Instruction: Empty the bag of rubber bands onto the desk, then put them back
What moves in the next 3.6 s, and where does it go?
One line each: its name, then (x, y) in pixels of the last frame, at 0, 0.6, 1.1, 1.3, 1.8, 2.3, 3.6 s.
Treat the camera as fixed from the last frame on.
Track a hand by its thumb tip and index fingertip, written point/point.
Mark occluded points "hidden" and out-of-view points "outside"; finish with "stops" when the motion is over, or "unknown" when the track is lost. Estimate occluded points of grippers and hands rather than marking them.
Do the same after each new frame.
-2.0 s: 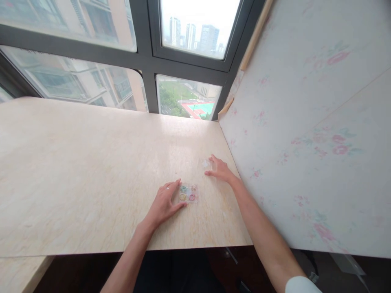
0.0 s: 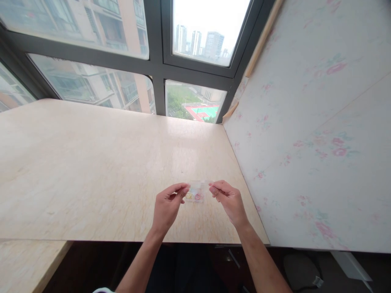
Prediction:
left hand: (188, 188)/(189, 186) (191, 193)/(190, 181) (191, 197)/(191, 187) (190, 197)/(189, 187) (191, 199)/(189, 187) (192, 199)/(189, 185) (189, 200)/(192, 183)
right hand: (211, 188)/(207, 185) (209, 193)/(206, 182) (206, 201)/(205, 189) (204, 201)/(203, 189) (204, 201)/(202, 190) (204, 202)/(205, 188) (203, 199)/(203, 182)

